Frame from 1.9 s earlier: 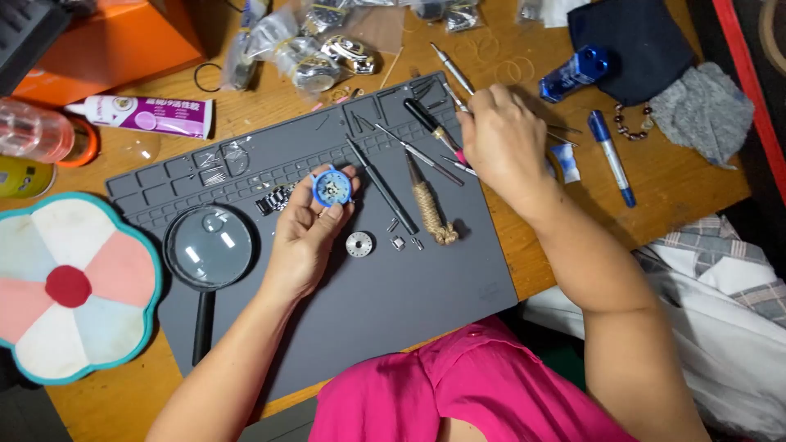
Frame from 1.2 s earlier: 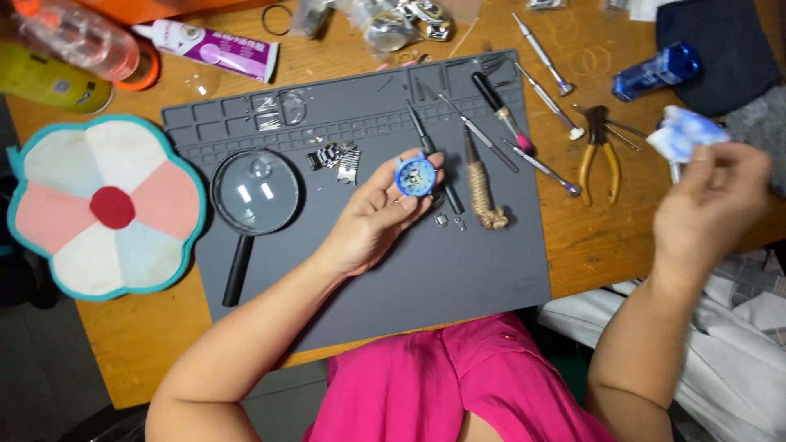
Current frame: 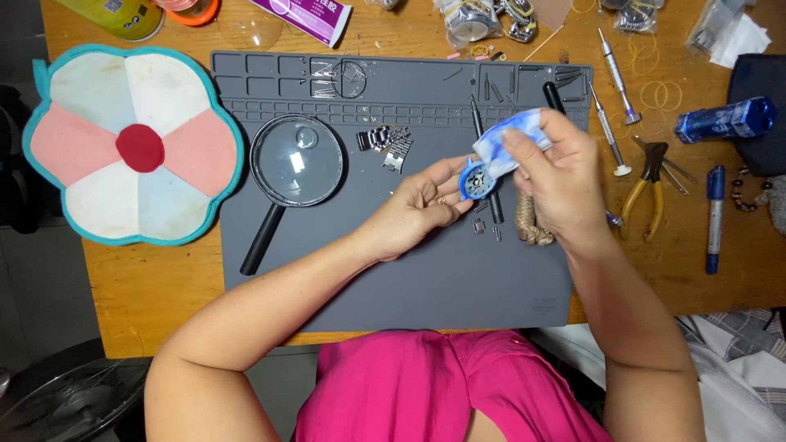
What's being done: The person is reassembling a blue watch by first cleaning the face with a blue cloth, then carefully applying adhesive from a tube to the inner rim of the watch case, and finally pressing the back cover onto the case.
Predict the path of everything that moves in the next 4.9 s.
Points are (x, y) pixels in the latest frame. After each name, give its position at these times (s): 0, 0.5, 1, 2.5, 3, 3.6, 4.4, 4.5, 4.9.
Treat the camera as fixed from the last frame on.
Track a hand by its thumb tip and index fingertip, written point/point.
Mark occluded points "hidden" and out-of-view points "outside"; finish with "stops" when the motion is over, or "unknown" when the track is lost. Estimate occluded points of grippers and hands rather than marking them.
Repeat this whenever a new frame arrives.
blue and white cloth: (510, 139) (467, 163) (484, 153) (471, 159) (474, 181) (489, 196) (476, 165) (470, 168) (496, 170)
left hand: (461, 213)/(483, 160) (441, 210)/(471, 140) (451, 214)/(480, 157) (448, 221)/(479, 154) (450, 223)/(476, 165) (458, 208)/(480, 167) (452, 211)/(477, 164) (447, 212)/(471, 166) (452, 206)/(483, 160)
right hand: (509, 133)/(505, 132) (481, 186)/(469, 174) (490, 160)/(493, 149) (474, 161)/(485, 157) (471, 183)/(485, 176) (485, 199)/(499, 197) (478, 172)/(481, 135) (466, 178)/(475, 135) (488, 169)/(482, 137)

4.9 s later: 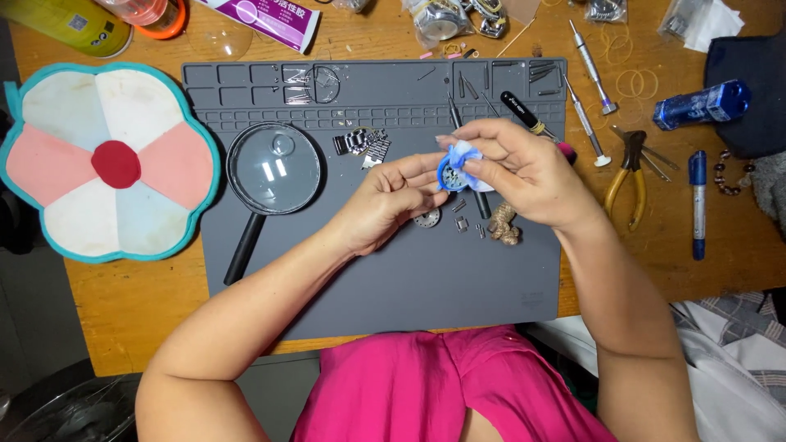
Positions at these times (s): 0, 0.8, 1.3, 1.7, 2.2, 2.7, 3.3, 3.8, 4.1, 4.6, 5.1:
blue watch case: (453, 173) (448, 162) (448, 164) (417, 133) (409, 226) (445, 238) (433, 219) (446, 214) stops
blue and white cloth: (470, 166) (727, 178) (684, 173) stops
blue and silver marker pen: (698, 204) (700, 198) (702, 195) (659, 203) (595, 214) (513, 229) (491, 234) (489, 151) (559, 200) (592, 214) (542, 161)
left hand: (430, 204)/(459, 157) (450, 185)/(444, 139) (444, 192)/(441, 139) (425, 171)/(411, 105) (416, 257)/(405, 202) (450, 260)/(441, 219) (434, 241)/(425, 200) (446, 234)/(438, 200) (465, 272)/(446, 223) (456, 307)/(443, 323) (442, 239)/(431, 188)
right hand: (461, 166)/(454, 133) (736, 170)/(745, 164) (707, 198)/(724, 192) unknown

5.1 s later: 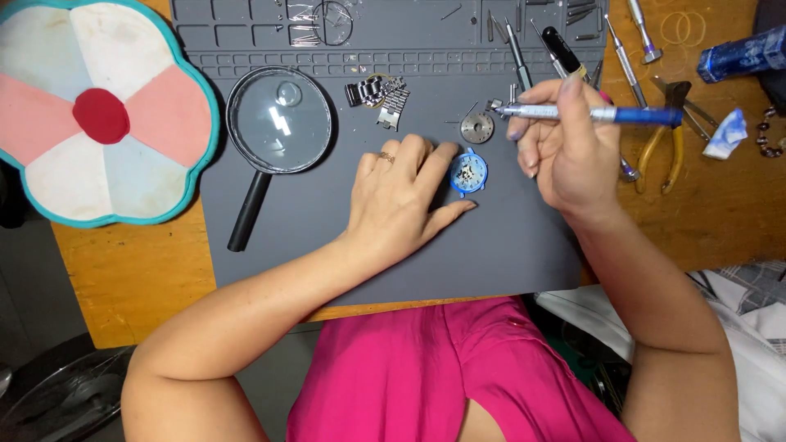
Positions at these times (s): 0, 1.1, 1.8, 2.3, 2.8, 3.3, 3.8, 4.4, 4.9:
blue watch case: (468, 173) (462, 160) stops
blue and silver marker pen: (587, 113) (547, 190) (536, 192) (537, 195) (537, 193) (540, 185) (531, 187) (550, 176) (540, 188)
left hand: (463, 206)/(454, 148) (462, 189)/(452, 145) (458, 190)/(448, 148) (459, 190)/(448, 148) (459, 191)/(449, 147) (459, 190)/(448, 148) (458, 190)/(448, 148) (464, 203)/(441, 155) (454, 193)/(452, 147)
right hand: (577, 78)/(528, 94) (483, 161)/(498, 164) (484, 146)/(493, 177) (480, 150)/(492, 180) (483, 148)/(493, 180) (486, 140)/(491, 170) (476, 142)/(486, 170) (502, 132)/(504, 166) (487, 145)/(494, 174)

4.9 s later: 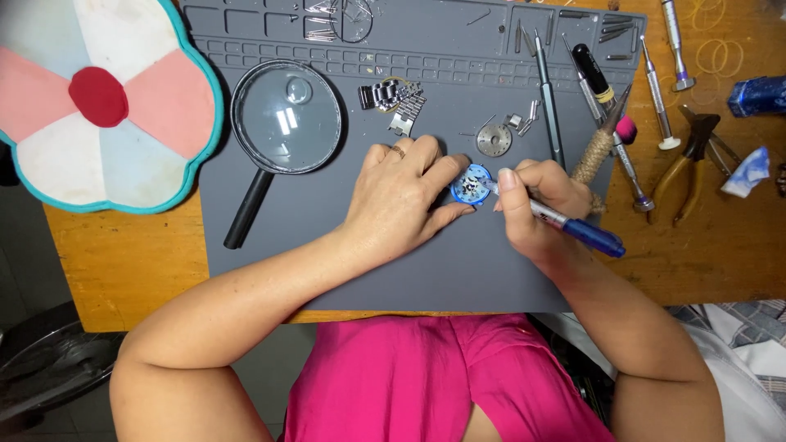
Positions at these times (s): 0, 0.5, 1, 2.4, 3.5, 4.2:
blue watch case: (472, 184) (471, 184) (472, 185) (467, 193) (467, 197) (466, 201)
left hand: (462, 211)/(466, 163) (463, 209)/(465, 165) (468, 210)/(462, 167) (461, 220)/(456, 178) (461, 221)/(467, 177) (474, 237)/(446, 184)
right hand: (503, 167)/(506, 197) (498, 165)/(506, 197) (507, 167)/(511, 200) (492, 183)/(502, 212) (492, 177)/(501, 204) (512, 170)/(516, 205)

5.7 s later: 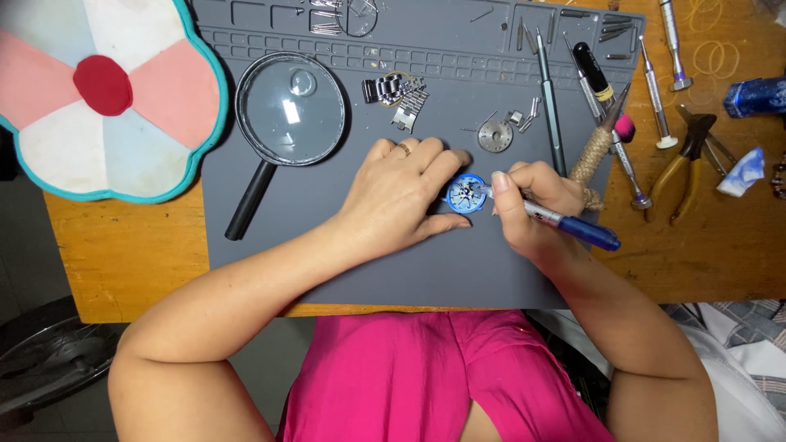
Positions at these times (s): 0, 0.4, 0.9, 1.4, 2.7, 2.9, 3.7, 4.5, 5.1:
blue and silver marker pen: (549, 217) (548, 217) (548, 225) (562, 212) (554, 224) (570, 207) (556, 220) (566, 215) (551, 219)
left hand: (465, 227)/(463, 162) (457, 217)/(463, 172) (458, 217)/(464, 171) (468, 234)/(449, 184) (461, 218)/(456, 186) (469, 224)/(458, 181) (465, 219)/(471, 171) (479, 239)/(450, 177) (458, 220)/(470, 176)
right hand: (495, 172)/(503, 200) (496, 168)/(502, 199) (492, 177)/(504, 207) (513, 164)/(513, 193) (496, 180)/(504, 208) (519, 163)/(520, 195) (506, 170)/(512, 204) (516, 169)/(520, 203) (495, 177)/(505, 202)

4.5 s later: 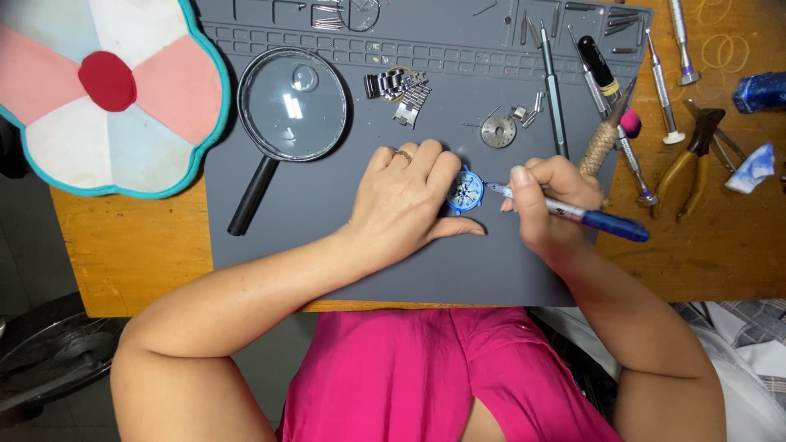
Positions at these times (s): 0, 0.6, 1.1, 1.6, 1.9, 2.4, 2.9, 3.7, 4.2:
blue and silver marker pen: (567, 211) (552, 215) (556, 218) (559, 213) (555, 212) (549, 213) (556, 213) stops
left hand: (479, 235)/(450, 173) (459, 217)/(470, 172) (460, 217)/(471, 171) (476, 236)/(458, 159) (461, 217)/(465, 167) (462, 216)/(465, 167) (460, 216)/(466, 167) (456, 214)/(471, 162) (454, 209)/(469, 163)
right hand: (516, 165)/(521, 199) (496, 173)/(506, 198) (498, 173)/(511, 206) (505, 169)/(512, 197) (497, 171)/(506, 199) (492, 170)/(504, 199) (497, 170)/(510, 201) (504, 162)/(509, 188) (501, 165)/(507, 194)

